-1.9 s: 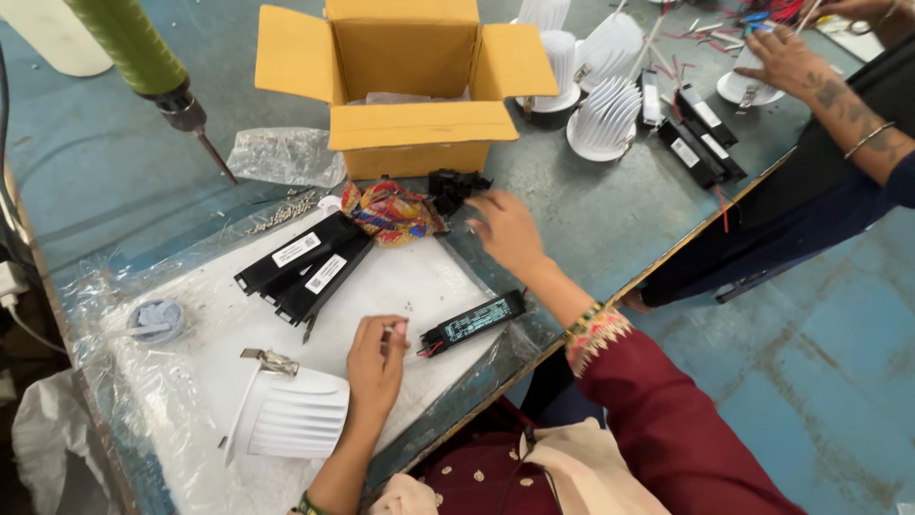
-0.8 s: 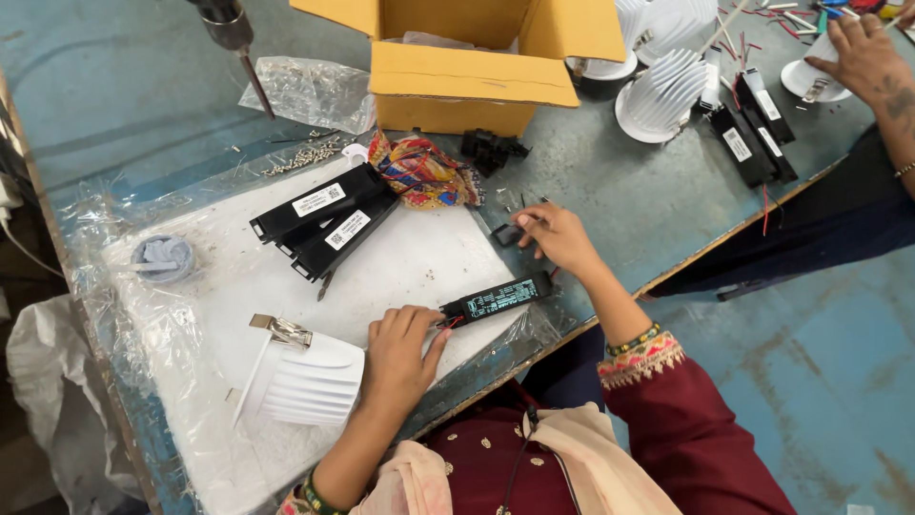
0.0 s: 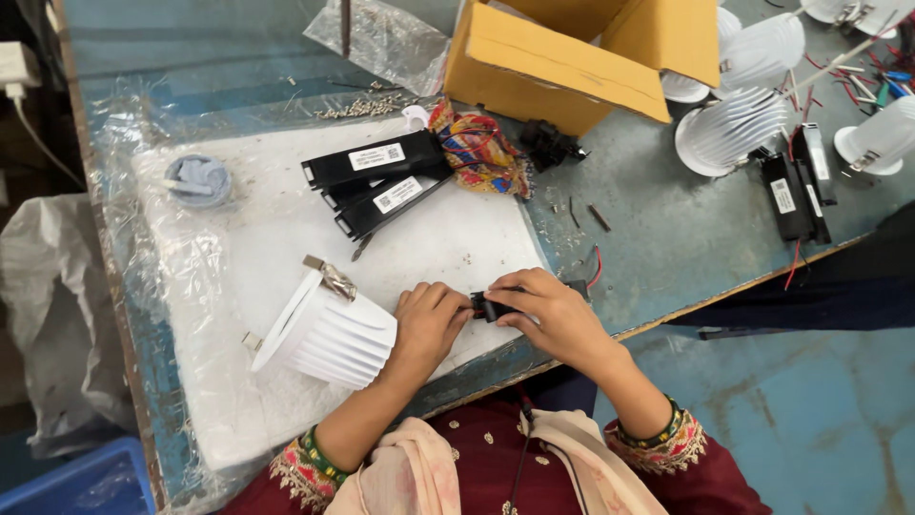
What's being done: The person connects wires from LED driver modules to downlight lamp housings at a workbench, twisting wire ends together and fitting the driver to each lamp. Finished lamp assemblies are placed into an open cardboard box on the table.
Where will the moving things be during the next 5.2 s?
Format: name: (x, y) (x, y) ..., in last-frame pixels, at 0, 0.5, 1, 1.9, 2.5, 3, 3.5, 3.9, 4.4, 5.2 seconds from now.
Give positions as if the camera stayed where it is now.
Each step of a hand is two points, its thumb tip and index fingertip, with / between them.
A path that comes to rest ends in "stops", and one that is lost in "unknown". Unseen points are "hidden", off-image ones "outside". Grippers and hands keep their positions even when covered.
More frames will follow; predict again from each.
white finned downlight housing: (329, 330) (329, 330) (329, 330) (329, 330) (329, 330) (329, 330) (329, 330) (329, 330) (280, 315) (665, 150)
black LED driver module: (529, 299) (526, 298) (526, 300) (532, 296) (531, 296) (529, 298) (531, 305) (533, 304) (518, 309) (723, 231)
small black plastic end cap: (493, 306) (487, 306) (484, 307) (484, 307) (479, 305) (483, 304) (480, 313) (479, 306) (464, 304) hidden
left hand: (469, 316)/(468, 308) (468, 316)/(463, 308) (467, 316)/(461, 308) (470, 317)/(465, 309) (467, 312)/(462, 305) (481, 333)/(468, 294) (466, 327)/(467, 304) (481, 330)/(473, 289) (232, 300)/(219, 288) (656, 157)/(672, 140)
right hand: (501, 324)/(490, 297) (495, 324)/(484, 290) (491, 324)/(483, 292) (492, 318)/(482, 297) (485, 320)/(480, 297) (496, 321)/(505, 295) (480, 323)/(494, 299) (496, 326)/(506, 289) (501, 323)/(511, 294) (687, 223)/(709, 219)

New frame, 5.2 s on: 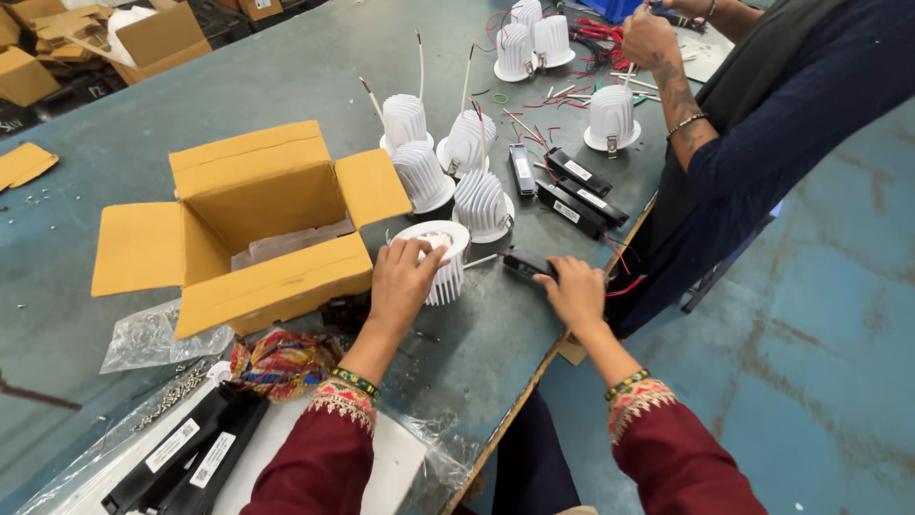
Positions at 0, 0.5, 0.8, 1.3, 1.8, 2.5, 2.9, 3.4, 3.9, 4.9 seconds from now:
white finned downlight housing: (483, 207) (483, 207) (483, 207) (480, 201) (444, 161) outside outside outside outside outside
left hand: (444, 263)/(442, 246) (446, 317)/(442, 283) (395, 444)/(388, 413) (341, 500)/(335, 474) outside/(330, 508) outside outside (323, 485)/(307, 473) (344, 502)/(338, 500) (338, 506)/(329, 508)
right hand: (534, 274)/(549, 258) (497, 181)/(509, 166) (468, 138)/(489, 127) (498, 91)/(501, 90) (487, 28)/(497, 51) (237, 487)/(236, 488) (327, 460)/(324, 461) (348, 460)/(346, 463) (369, 488)/(367, 490) (376, 481)/(371, 478)

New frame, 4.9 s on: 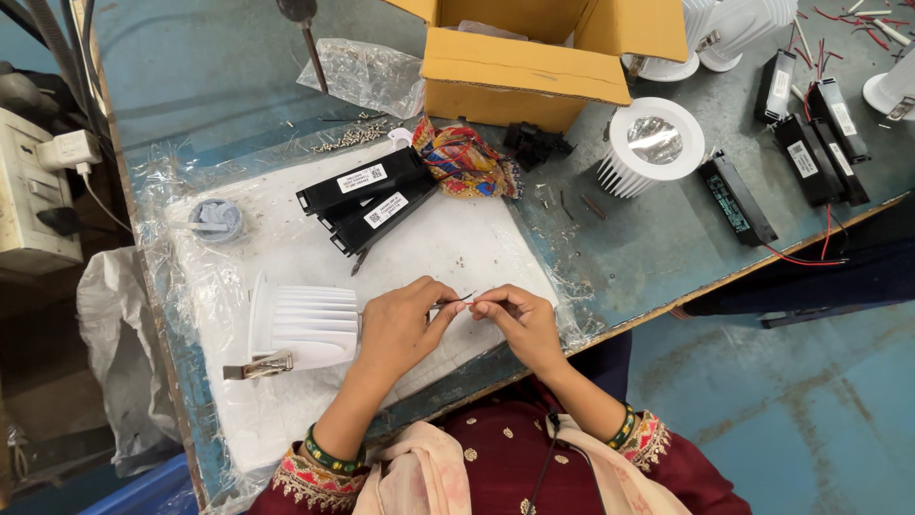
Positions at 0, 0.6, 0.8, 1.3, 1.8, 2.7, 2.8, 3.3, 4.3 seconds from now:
black LED driver module: (362, 179) (362, 179) (362, 179) (362, 179) (362, 179) (497, 295) (501, 291) (500, 284) (496, 290)
left hand: (463, 306)/(451, 303) (464, 309)/(451, 307) (463, 308)/(450, 305) (463, 303)/(450, 298) (462, 323)/(451, 319) (453, 310)/(445, 304) (453, 306)/(445, 300) (451, 296)/(444, 288) (443, 296)/(435, 290)
right hand: (483, 305)/(476, 301) (487, 300)/(485, 284) (475, 297)/(474, 294) (503, 280)/(500, 284) (439, 213)/(438, 183) (527, 251)/(540, 282) (532, 243)/(542, 260) (514, 302)/(518, 262) (594, 237)/(595, 212)

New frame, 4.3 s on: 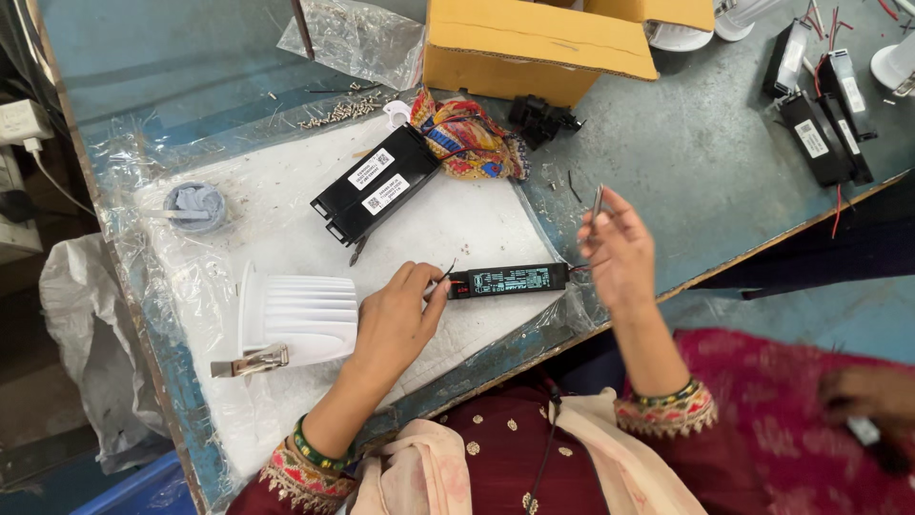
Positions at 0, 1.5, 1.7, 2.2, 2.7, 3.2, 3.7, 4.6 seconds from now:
short metal tool bit: (596, 206) (470, 278) (470, 279) hidden hidden hidden hidden hidden
left hand: (447, 285)/(438, 278) (451, 294)/(441, 291) (453, 295)/(443, 292) (456, 297)/(444, 294) (462, 294)/(449, 293) (460, 290)/(450, 283) (461, 294)/(453, 286) (460, 296)/(453, 292)
right hand: (601, 219)/(602, 193) (478, 285)/(480, 276) (484, 283)/(479, 277) (485, 286)/(476, 283) (492, 289)/(476, 288) (485, 280)/(492, 272) (479, 281)/(480, 272) (476, 281)/(477, 274)

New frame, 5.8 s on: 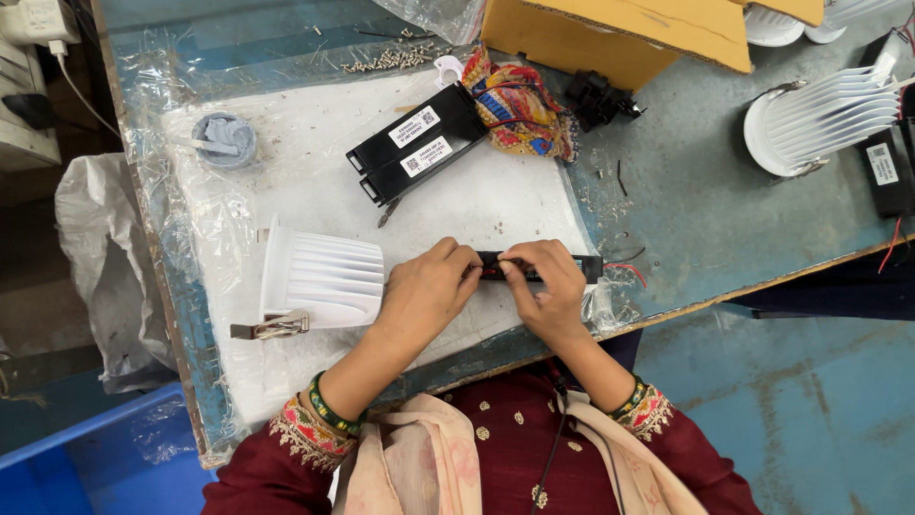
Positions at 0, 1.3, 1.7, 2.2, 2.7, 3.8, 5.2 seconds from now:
short metal tool bit: hidden hidden hidden hidden (530, 258) hidden (615, 182)
left hand: (477, 275)/(471, 268) (484, 272)/(475, 267) (486, 269)/(476, 264) (487, 268)/(478, 267) (483, 270)/(472, 269) (486, 263)/(477, 260) (481, 253)/(483, 236)
right hand: (505, 261)/(510, 255) (505, 263)/(504, 258) (508, 264)/(503, 258) (512, 267)/(502, 261) (523, 254)/(528, 249) (506, 262)/(507, 255) (655, 230)/(677, 205)

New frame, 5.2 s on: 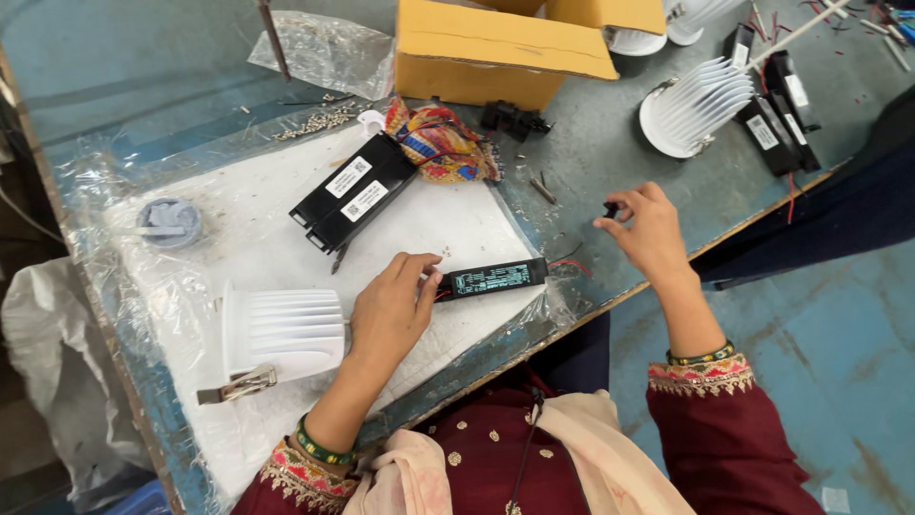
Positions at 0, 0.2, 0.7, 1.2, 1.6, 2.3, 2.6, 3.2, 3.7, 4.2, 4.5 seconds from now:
small black plastic end cap: (612, 210) (594, 218) (588, 215) (451, 284) (450, 284) (450, 285) (454, 287) (446, 292) (455, 301) stops
left hand: (436, 278)/(435, 262) (440, 282)/(435, 264) (434, 305)/(430, 296) (438, 303)/(432, 282) (436, 298)/(434, 271) (432, 296)/(433, 270) (425, 300)/(433, 282) (421, 302)/(428, 288) (453, 317)/(439, 289) (445, 312)/(442, 293) (443, 314)/(438, 295)
right hand: (595, 225)/(609, 198) (581, 234)/(591, 204) (588, 223)/(594, 202) (468, 301)/(457, 265) (465, 298)/(450, 267) (464, 299)/(447, 272) (466, 298)/(450, 275) (463, 295)/(456, 290) (465, 316)/(464, 288) (449, 315)/(457, 285) (442, 310)/(453, 285)

